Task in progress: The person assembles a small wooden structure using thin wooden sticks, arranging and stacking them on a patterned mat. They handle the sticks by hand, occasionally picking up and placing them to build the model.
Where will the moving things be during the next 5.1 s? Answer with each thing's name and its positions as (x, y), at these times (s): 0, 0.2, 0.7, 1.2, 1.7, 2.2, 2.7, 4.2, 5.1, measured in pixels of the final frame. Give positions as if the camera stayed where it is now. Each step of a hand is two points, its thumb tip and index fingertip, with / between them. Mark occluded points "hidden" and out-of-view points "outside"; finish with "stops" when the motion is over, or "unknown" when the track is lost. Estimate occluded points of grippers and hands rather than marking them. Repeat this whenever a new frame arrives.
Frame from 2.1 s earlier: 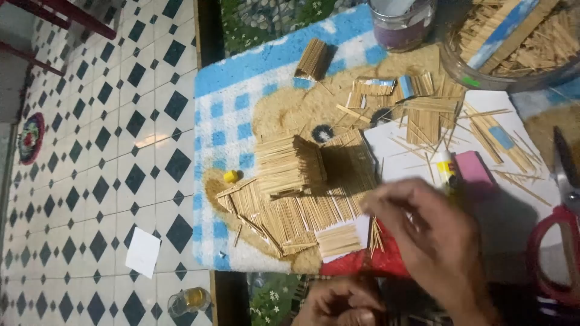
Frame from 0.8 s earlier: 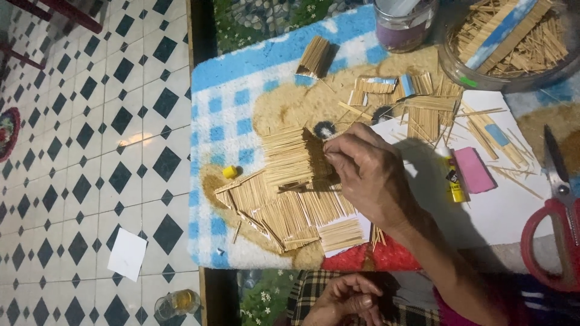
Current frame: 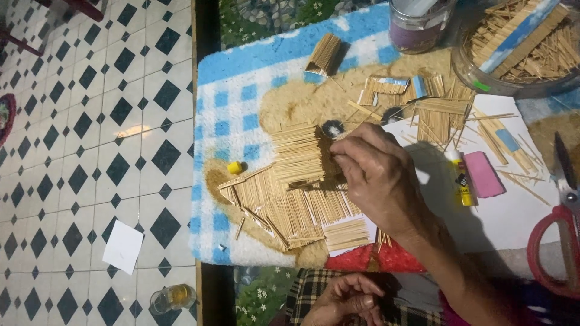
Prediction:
thin wooden stick: (341, 137) (340, 137) (337, 137) (420, 216) (422, 216) (425, 231) hidden hidden hidden
left hand: (375, 300)/(381, 295) (374, 301)/(381, 295) (374, 300)/(380, 294) (375, 297)/(380, 291) (380, 290)/(386, 281) (394, 291)/(402, 283) (389, 301)/(397, 296) (387, 308)/(392, 302) (388, 309)/(393, 303)
right hand: (339, 158)/(334, 149) (337, 156)/(334, 152) (336, 158)/(331, 150) (425, 189)/(427, 175) (433, 216)/(431, 207) (438, 234)/(437, 221) (390, 239)/(395, 224) (383, 238)/(387, 233) (381, 227)/(390, 219)

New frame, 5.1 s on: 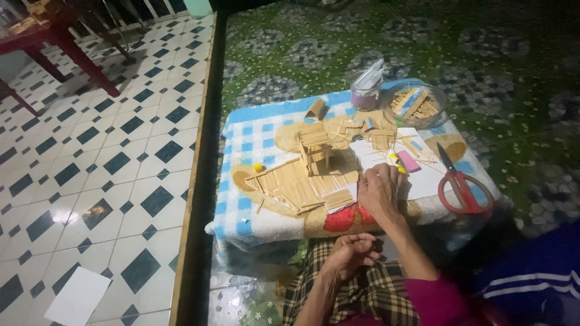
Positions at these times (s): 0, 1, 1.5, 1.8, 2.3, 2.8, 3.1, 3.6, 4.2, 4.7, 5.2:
small bunch of thin wooden sticks: hidden hidden hidden hidden hidden hidden hidden (383, 200) (376, 241) (370, 243) (379, 241)
left hand: (372, 244)/(375, 241) (372, 244)/(375, 240) (372, 244)/(375, 240) (372, 244)/(375, 241) (373, 244)/(375, 241) (372, 244)/(375, 241) (373, 245)/(377, 244) (360, 220)/(365, 218) (373, 239)/(374, 240) (363, 227)/(362, 230) (381, 237)/(380, 239)
right hand: (361, 181)/(366, 178) (369, 177)/(372, 181) (363, 183)/(366, 175) (367, 179)/(369, 180) (361, 178)/(367, 172) (366, 172)/(370, 180) (376, 163)/(375, 169) (386, 204)/(386, 212) (376, 248)/(378, 252) (373, 256)/(374, 246) (382, 249)/(382, 250)

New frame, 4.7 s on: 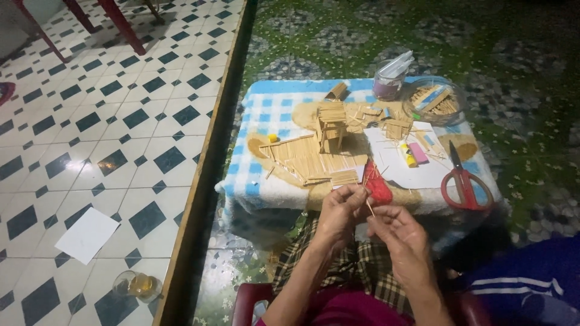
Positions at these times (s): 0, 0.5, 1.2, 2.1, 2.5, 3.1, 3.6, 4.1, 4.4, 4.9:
small bunch of thin wooden sticks: (370, 207) (378, 207) hidden hidden hidden hidden hidden hidden (388, 173) (379, 195)
left hand: (366, 193)/(365, 195) (381, 201)/(380, 203) (383, 197)/(381, 190) (369, 223)/(373, 217) (368, 221)/(372, 216) (367, 222)/(372, 216) (366, 222)/(370, 217) (365, 223)/(370, 222) (363, 187)/(367, 179) (384, 197)/(383, 193)
right hand: (371, 219)/(373, 211) (380, 215)/(380, 217) (396, 193)/(396, 200) (400, 158)/(409, 146) (397, 147)/(402, 146) (388, 137)/(389, 139) (388, 136)/(392, 132) (397, 113)/(400, 119) (390, 178)/(390, 179) (380, 206)/(381, 200)

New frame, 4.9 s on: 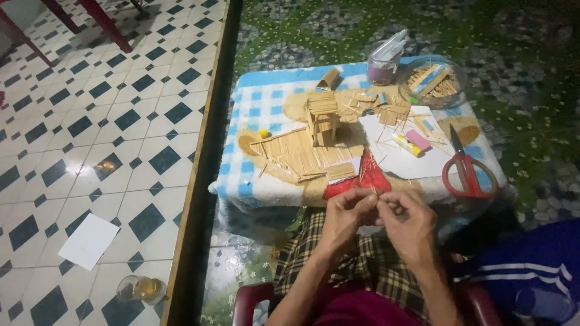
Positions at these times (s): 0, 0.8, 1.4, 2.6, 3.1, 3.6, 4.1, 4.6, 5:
small bunch of thin wooden sticks: (375, 194) (369, 199) (400, 207) (413, 228) (409, 228) (408, 232) (405, 227) (412, 230) (414, 220)
left hand: (380, 196)/(379, 191) (374, 199)/(369, 199) (396, 215)/(397, 218) (405, 230)/(404, 235) (404, 232)/(402, 234) (398, 233)/(403, 235) (393, 230)/(398, 233) (404, 235)/(404, 236) (403, 227)/(402, 232)
right hand: (377, 205)/(378, 198) (375, 216)/(378, 210) (402, 219)/(415, 197) (424, 219)/(421, 221) (411, 227)/(414, 225) (413, 228)/(413, 231) (411, 225)/(413, 223) (420, 221)/(418, 226) (427, 218)/(424, 219)

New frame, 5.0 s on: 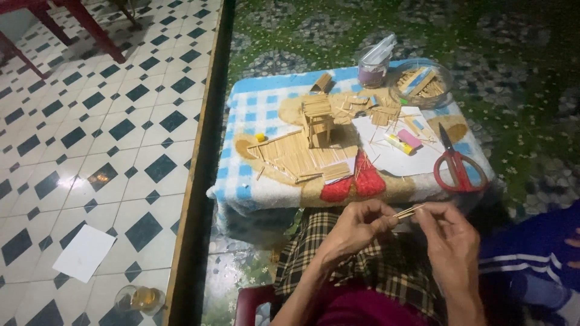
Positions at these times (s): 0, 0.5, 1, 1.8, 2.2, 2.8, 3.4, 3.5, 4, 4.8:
small bunch of thin wooden sticks: (406, 213) (409, 214) (413, 197) (435, 179) (419, 146) (363, 154) (346, 156) stops
left hand: (396, 219)/(395, 224) (402, 218)/(403, 223) (392, 189)/(396, 194) (387, 105)/(379, 101) (410, 141)/(415, 141) (368, 160)/(368, 161) (350, 159)/(352, 161) (350, 159)/(352, 161) (349, 162)/(351, 163) (351, 164)/(352, 165)
right hand: (418, 210)/(416, 211) (414, 210)/(414, 216) (427, 194)/(426, 197) (446, 175)/(444, 175) (421, 149)/(420, 155) (388, 140)/(385, 137) (381, 148)/(378, 142) (379, 151)/(371, 144) (381, 150)/(374, 147) (369, 150)/(366, 141)

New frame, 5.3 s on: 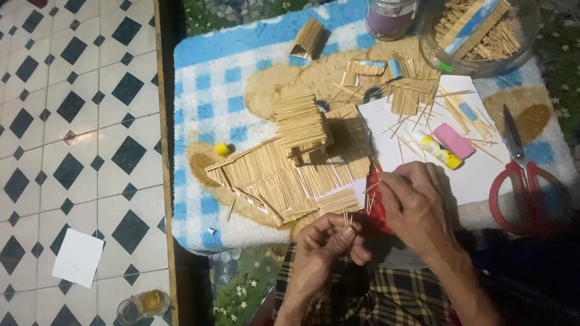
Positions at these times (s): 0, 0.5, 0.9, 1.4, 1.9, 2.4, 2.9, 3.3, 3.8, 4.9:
small bunch of thin wooden sticks: (348, 221) (347, 221) (348, 220) (347, 222) (346, 221) (345, 221) (346, 224) (345, 221) (345, 220) (350, 236)
thin wooden stick: hidden hidden hidden hidden hidden hidden (379, 168) (381, 170) (356, 222) hidden
right hand: (384, 185)/(380, 177) (397, 190)/(377, 168) (389, 195)/(382, 191) (408, 172)/(412, 167) (400, 183)/(384, 174) (379, 170)/(384, 171) (382, 172)/(388, 180) (392, 179)/(397, 189) (367, 235)/(368, 238) (423, 208)/(424, 203)

